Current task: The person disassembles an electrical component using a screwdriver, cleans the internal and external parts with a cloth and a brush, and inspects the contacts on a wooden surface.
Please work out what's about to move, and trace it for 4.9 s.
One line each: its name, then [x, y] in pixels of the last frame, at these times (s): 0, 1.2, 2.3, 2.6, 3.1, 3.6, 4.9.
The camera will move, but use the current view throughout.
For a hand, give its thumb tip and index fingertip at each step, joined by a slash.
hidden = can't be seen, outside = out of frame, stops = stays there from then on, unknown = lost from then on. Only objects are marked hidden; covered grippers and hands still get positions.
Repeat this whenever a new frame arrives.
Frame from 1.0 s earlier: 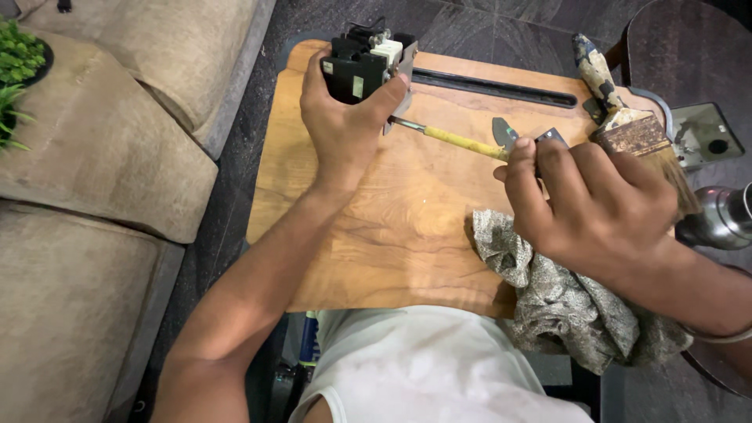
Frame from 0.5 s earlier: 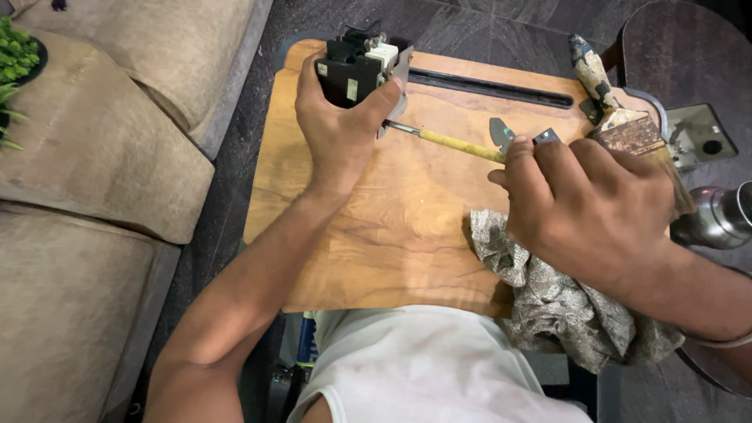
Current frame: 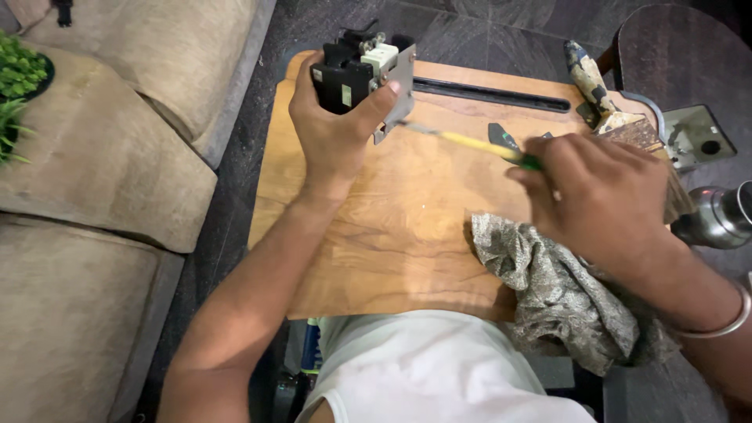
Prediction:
black electrical contactor with grey metal base plate: [362, 78] [395, 98] [380, 89] [379, 91] [387, 93] [438, 105] [452, 139]
screwdriver with green handle and yellow shaft: [503, 152] [540, 127] [550, 126] [564, 127] [484, 158] [501, 165] [501, 165]
grey patterned cloth: [562, 294] [562, 294] [562, 294] [562, 294] [562, 294] [612, 303] [588, 274]
left hand: [392, 85]/[356, 57] [399, 103]/[382, 66] [405, 128]/[363, 55] [400, 133]/[355, 51] [387, 98]/[373, 74] [397, 104]/[424, 88] [446, 146]/[432, 116]
right hand: [520, 167]/[541, 162] [538, 159]/[574, 134] [555, 161]/[580, 139] [556, 178]/[587, 156] [485, 188]/[501, 171] [497, 270]/[507, 237] [542, 201]/[538, 190]

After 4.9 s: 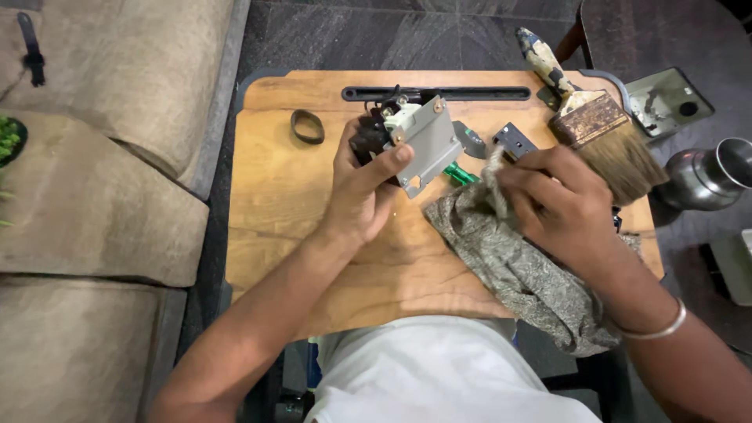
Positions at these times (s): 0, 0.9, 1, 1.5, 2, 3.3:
black electrical contactor with grey metal base plate: [409, 141] [382, 117] [389, 120] [369, 105] [324, 101] [341, 106]
wide worn paintbrush: [587, 118] [644, 56] [601, 57] [559, 72] [690, 68] [588, 95]
left hand: [400, 150]/[388, 122] [364, 122]/[378, 107] [374, 123]/[375, 110] [346, 106]/[372, 80] [298, 115]/[292, 77] [327, 121]/[306, 79]
right hand: [511, 188]/[503, 179] [638, 77]/[645, 26] [597, 97]/[592, 24] [506, 135]/[557, 30] [646, 111]/[681, 55] [407, 132]/[394, 137]

